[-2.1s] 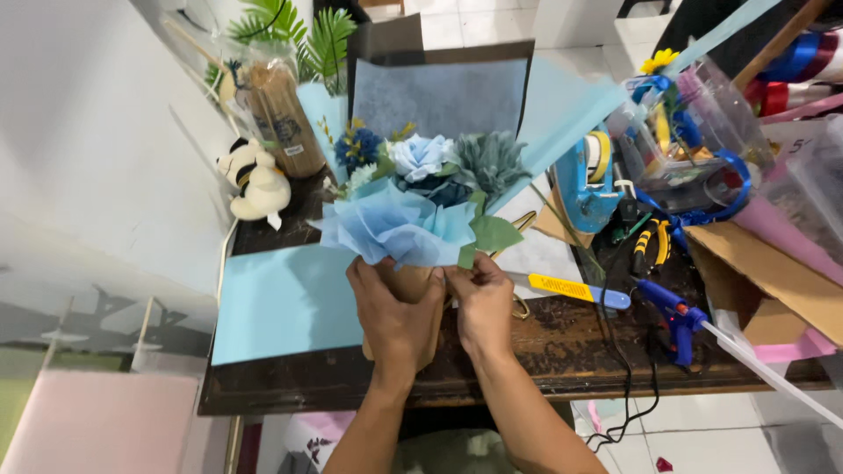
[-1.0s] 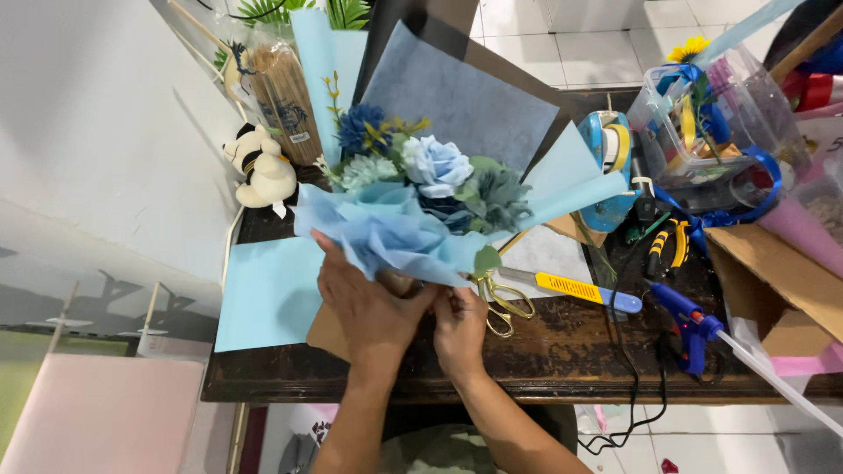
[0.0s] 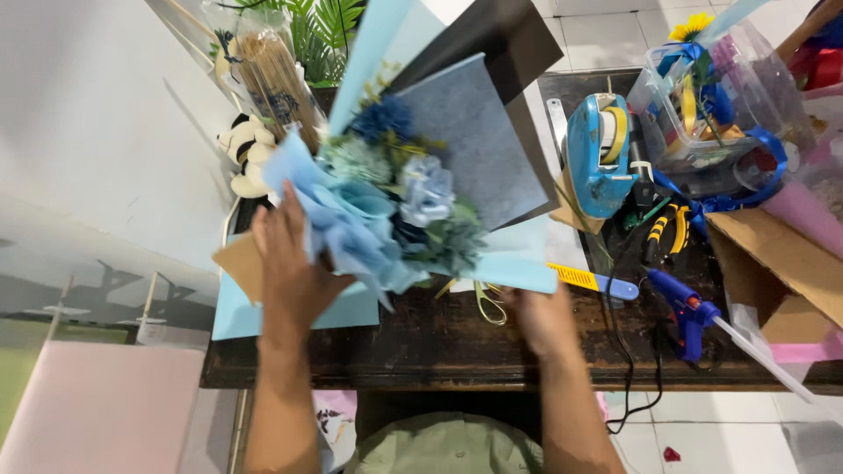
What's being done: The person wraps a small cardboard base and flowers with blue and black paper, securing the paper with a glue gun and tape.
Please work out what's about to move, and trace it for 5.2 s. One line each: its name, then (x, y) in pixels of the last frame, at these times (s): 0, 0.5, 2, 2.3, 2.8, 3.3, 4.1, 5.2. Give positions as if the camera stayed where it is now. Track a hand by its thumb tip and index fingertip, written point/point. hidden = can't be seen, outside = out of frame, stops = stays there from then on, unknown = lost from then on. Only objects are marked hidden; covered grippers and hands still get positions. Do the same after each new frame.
blue flower bouquet with cardboard base: (382, 204) (373, 208) (333, 213) (333, 216) (326, 218) (318, 221) (340, 234) (354, 222)
folded light blue wrapping sheet: (382, 46) (380, 56) (363, 86) (358, 89) (350, 98) (346, 108) hidden hidden
left hand: (369, 275)/(291, 194) (344, 269)/(282, 176) (294, 260)/(239, 188) (295, 265)/(235, 192) (284, 275)/(240, 194) (279, 282)/(229, 200) (306, 266)/(248, 206) (318, 247)/(266, 216)
right hand: (523, 276)/(507, 277) (532, 225)/(535, 234) (483, 249)/(486, 245) (487, 250)/(491, 250) (513, 226)/(515, 225) (512, 227)/(514, 229) (514, 217)/(522, 232) (509, 217)/(516, 225)

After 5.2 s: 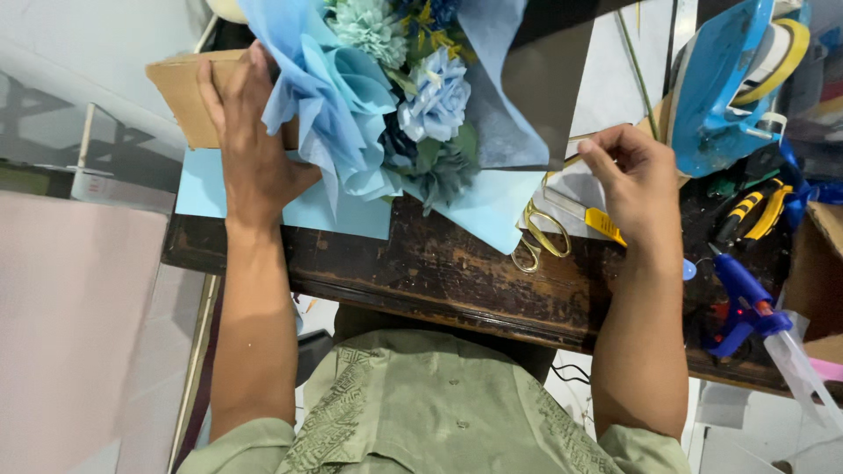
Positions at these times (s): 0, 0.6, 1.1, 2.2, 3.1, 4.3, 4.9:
blue flower bouquet with cardboard base: (382, 105) (300, 27) (408, 86) (485, 83) (478, 100) (505, 84) (492, 93)
left hand: (325, 126)/(258, 66) (316, 76)/outside (363, 139)/(403, 128) (434, 140)/(488, 154) (437, 159)/(488, 151) (523, 176)/(486, 110) (508, 196)/(480, 128)
right hand: (583, 149)/(589, 162) (626, 133)/(624, 133) (583, 150)/(601, 129) (558, 175)/(580, 154) (561, 160)/(573, 131) (557, 194)/(555, 193) (522, 187)/(537, 186)

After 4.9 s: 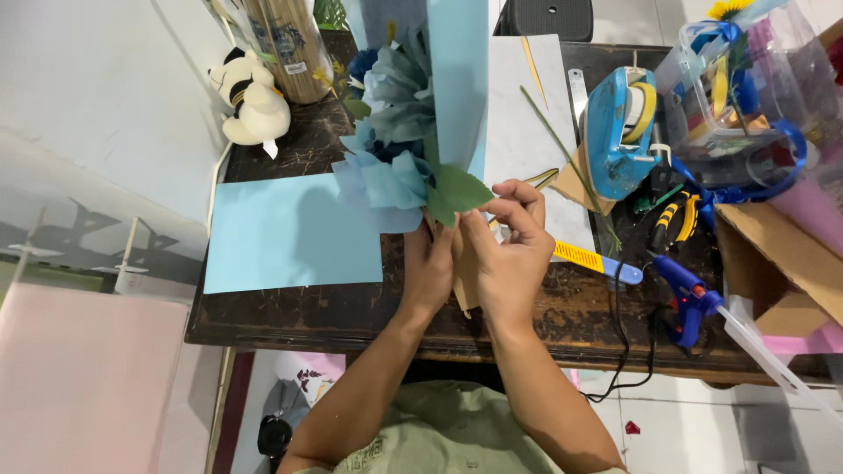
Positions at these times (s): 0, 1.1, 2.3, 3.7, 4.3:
blue flower bouquet with cardboard base: (428, 158) (441, 160) (375, 163) (392, 239) (375, 230)
folded light blue wrapping sheet: hidden hidden (296, 37) (437, 106) (378, 124)
left hand: (456, 227)/(429, 185) (454, 219)/(439, 180) (348, 231)/(239, 175) (333, 297)/(285, 195) (334, 295)/(285, 198)
right hand: (462, 217)/(473, 214) (463, 223)/(503, 229) (543, 215)/(549, 222) (555, 133)/(562, 137) (533, 170)/(534, 165)

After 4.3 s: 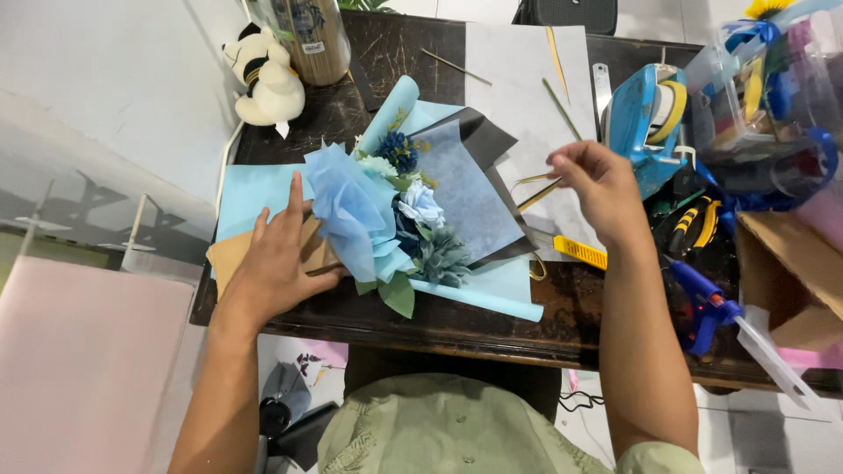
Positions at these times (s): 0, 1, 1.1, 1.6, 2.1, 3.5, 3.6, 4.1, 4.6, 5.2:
blue flower bouquet with cardboard base: (389, 221) (330, 207) (327, 208) (320, 210) (331, 202) (428, 142) (429, 139) (430, 141) (428, 144) (454, 156)
folded light blue wrapping sheet: (398, 112) (348, 58) (347, 59) (341, 62) (344, 56) (375, 52) (371, 52) (369, 48) (366, 53) (420, 65)
left hand: (344, 286)/(299, 184) (276, 279)/(195, 185) (284, 276)/(187, 187) (274, 278)/(182, 187) (280, 279)/(195, 188) (426, 228)/(330, 157) (428, 226)/(333, 156) (432, 230)/(332, 161) (429, 229)/(329, 158) (458, 237)/(367, 171)
right hand: (555, 167)/(556, 162) (506, 239)/(503, 228) (494, 244)/(489, 238) (496, 243)/(494, 251) (512, 237)/(507, 242) (671, 169)/(679, 167) (686, 156)/(707, 156) (687, 147)/(684, 167) (698, 204)/(694, 207) (466, 271)/(472, 249)

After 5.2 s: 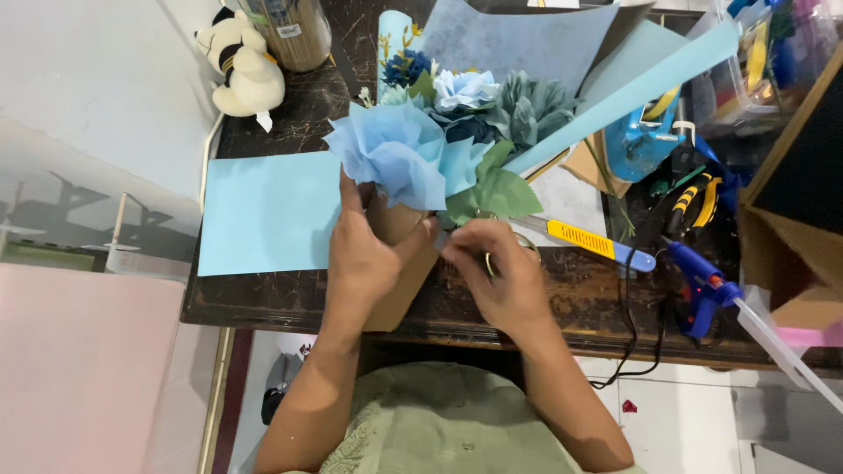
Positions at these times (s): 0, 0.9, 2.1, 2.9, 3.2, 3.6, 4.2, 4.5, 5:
blue flower bouquet with cardboard base: (435, 142) (436, 146) (427, 150) (380, 156) (412, 123) (475, 124) (461, 172) (476, 177) (477, 170)
folded light blue wrapping sheet: (393, 46) (405, 36) (367, 22) (326, 30) (320, 23) (323, 56) (451, 92) (486, 96) (481, 96)
left hand: (441, 228)/(345, 162) (442, 242)/(364, 184) (432, 241)/(306, 170) (364, 249)/(253, 193) (432, 218)/(283, 155) (455, 245)/(410, 200) (471, 229)/(411, 190) (486, 232)/(419, 192) (487, 221)/(428, 193)
right hand: (452, 262)/(456, 240) (455, 239)/(487, 256) (431, 240)/(425, 250) (594, 218)/(592, 224) (475, 257)/(477, 245) (495, 228)/(517, 193) (493, 241)/(500, 222) (498, 233)/(503, 224) (496, 216)/(498, 203)

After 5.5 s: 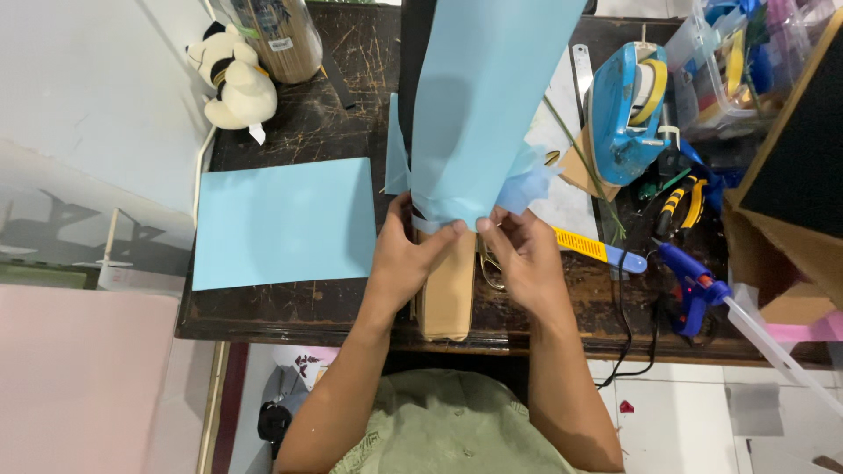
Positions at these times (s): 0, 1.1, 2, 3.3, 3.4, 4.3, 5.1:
blue flower bouquet with cardboard base: (464, 178) (419, 172) (419, 169) (411, 148) (411, 148) (411, 148) (427, 151)
folded light blue wrapping sheet: (485, 105) (471, 133) (500, 142) (470, 199) (467, 189) (490, 149) (504, 179)
left hand: (475, 228)/(418, 198) (425, 230)/(395, 191) (434, 232)/(397, 192) (401, 212)/(398, 215) (394, 202)/(393, 197) (410, 192)/(403, 184) (430, 243)/(364, 165)
right hand: (482, 230)/(485, 236) (456, 238)/(487, 220) (465, 225)/(502, 215) (497, 255)/(509, 263) (540, 215)/(556, 219) (559, 111)/(570, 116) (585, 134)/(620, 107)

